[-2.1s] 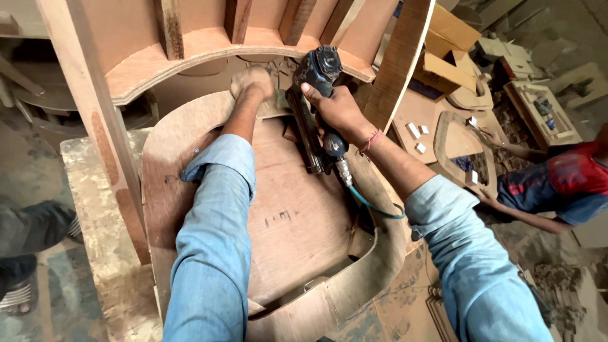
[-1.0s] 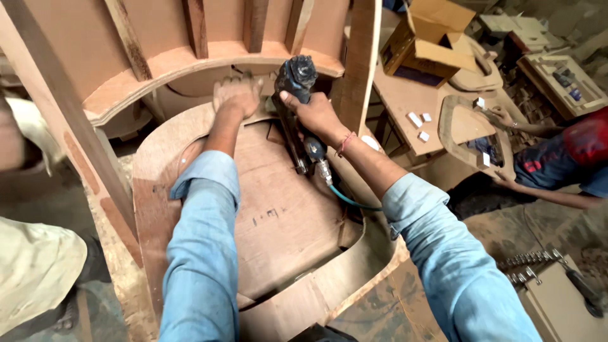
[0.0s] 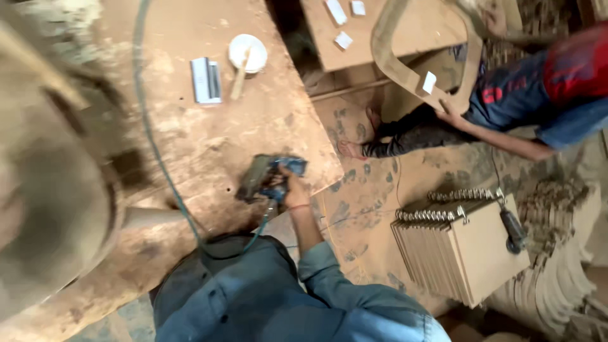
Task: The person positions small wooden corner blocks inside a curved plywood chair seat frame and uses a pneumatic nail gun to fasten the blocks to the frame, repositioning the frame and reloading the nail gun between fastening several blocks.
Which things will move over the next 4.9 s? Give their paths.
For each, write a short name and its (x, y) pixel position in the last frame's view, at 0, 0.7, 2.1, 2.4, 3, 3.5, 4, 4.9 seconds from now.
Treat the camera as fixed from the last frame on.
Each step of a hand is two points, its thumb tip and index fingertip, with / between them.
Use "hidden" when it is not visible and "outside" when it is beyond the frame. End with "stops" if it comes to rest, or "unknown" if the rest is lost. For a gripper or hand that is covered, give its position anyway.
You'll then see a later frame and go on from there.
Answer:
blue pneumatic nail gun: (273, 176) (274, 161) (245, 178) (238, 182) (258, 161) (243, 169) (239, 179) (256, 172)
right hand: (278, 158)/(279, 165) (273, 144)/(268, 154) (201, 104)/(182, 82) (196, 100)/(195, 82) (185, 84)/(198, 74) (198, 80)/(204, 76) (195, 77)/(198, 80) (216, 121)/(215, 129)

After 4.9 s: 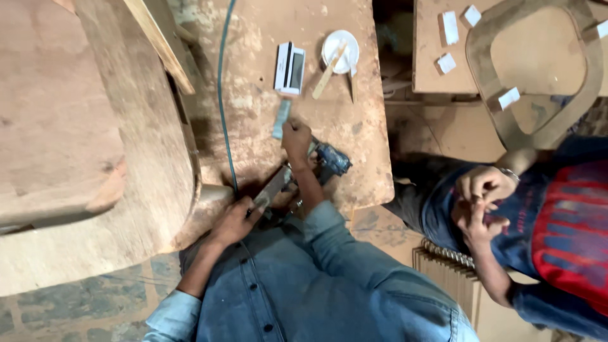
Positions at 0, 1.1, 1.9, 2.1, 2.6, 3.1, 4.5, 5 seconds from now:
blue pneumatic nail gun: (309, 176) (307, 183) (303, 182) (300, 183) (300, 189) outside outside outside
rounded plywood seat frame ring: (57, 128) (57, 128) (57, 128) (57, 128) (57, 128) (57, 128) (57, 128) (112, 74)
left hand: (261, 209)/(252, 208) (269, 232)/(259, 227) (265, 197)/(260, 203) (263, 187)/(254, 185) (240, 228)/(244, 220) outside outside outside
right hand: (286, 115)/(283, 122) (304, 160)/(301, 165) (313, 165)/(309, 163) (309, 165)/(310, 164) (298, 190)/(303, 188) unknown

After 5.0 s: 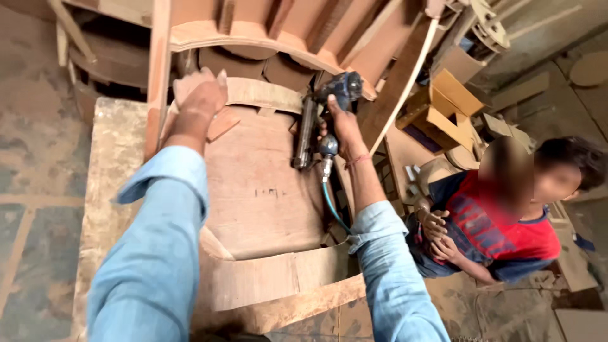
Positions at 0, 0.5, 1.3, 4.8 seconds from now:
blue pneumatic nail gun: (328, 112) (304, 98) (261, 85) hidden
rounded plywood seat frame ring: (271, 181) (274, 184) (267, 190) (258, 194)
left hand: (226, 77)/(209, 77) (211, 52)/(198, 67) (208, 56)/(200, 72) (213, 189)/(211, 182)
right hand: (330, 95)/(324, 113) (311, 74)/(300, 99) (253, 69)/(260, 97) unknown

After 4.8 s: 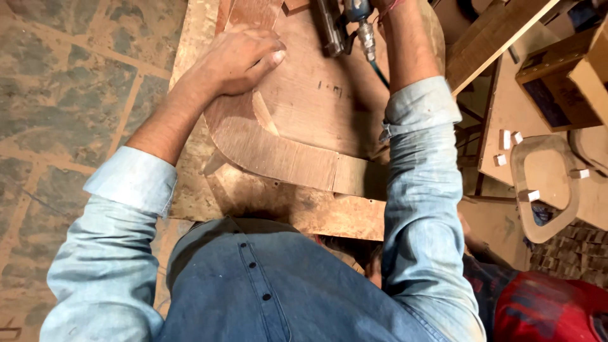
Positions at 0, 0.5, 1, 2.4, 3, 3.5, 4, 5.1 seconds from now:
blue pneumatic nail gun: hidden hidden outside (285, 3) (308, 19) (310, 29) (302, 26) (471, 83)
rounded plywood seat frame ring: (323, 81) (321, 75) (314, 67) (310, 71) (314, 74) (323, 78) (329, 71) (335, 78)
left hand: (278, 56)/(279, 53) (276, 48)/(275, 48) (297, 101)/(303, 78) (295, 141)/(295, 111) (290, 133)/(292, 108) (196, 59)/(255, 66) (292, 133)/(293, 108) (291, 149)/(291, 125)

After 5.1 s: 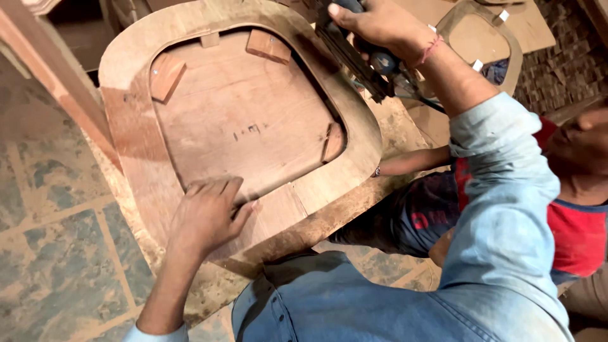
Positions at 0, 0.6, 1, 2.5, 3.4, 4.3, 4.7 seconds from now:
blue pneumatic nail gun: (353, 38) (352, 36) (365, 41) (407, 55) (404, 78) (416, 79) (417, 90)
rounded plywood seat frame ring: (242, 119) (239, 116) (239, 118) (251, 113) (295, 141) (270, 145) (271, 153)
left hand: (253, 203)/(238, 183) (250, 210)/(235, 184) (247, 208)/(235, 182) (376, 160)/(359, 130) (360, 148)/(352, 132) (365, 144)/(354, 131) (364, 160)/(358, 140)
right hand: (330, 11)/(340, 28) (338, 29)/(358, 54) (349, 35)/(367, 60) (407, 53)/(407, 69) (410, 89)/(418, 89) (422, 96)/(422, 98) (423, 102)/(429, 106)

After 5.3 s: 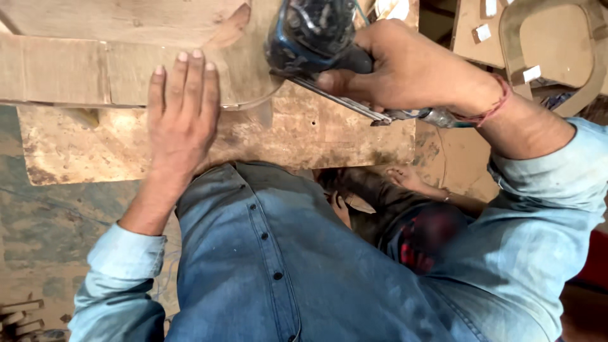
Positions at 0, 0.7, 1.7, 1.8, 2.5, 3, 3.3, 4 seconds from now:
blue pneumatic nail gun: (323, 55) (312, 54) (308, 41) (313, 44) (326, 38) (328, 29) (335, 36) (340, 50)
rounded plywood seat frame ring: (128, 33) (118, 43) (114, 18) (112, 21) (130, 42) (128, 43) (130, 39) (124, 42)
left hand: (212, 91)/(211, 66) (207, 87)/(207, 61) (195, 76)/(193, 51) (200, 84)/(197, 57) (216, 90)/(212, 65) (223, 94)/(215, 65) (223, 96)/(218, 71) (228, 106)/(223, 80)
right hand: (329, 84)/(348, 84) (308, 76)/(333, 76) (294, 56)/(330, 63) (307, 71)/(338, 75) (328, 63)/(364, 77) (336, 63)/(366, 71) (341, 67)/(372, 80) (346, 79)/(352, 84)

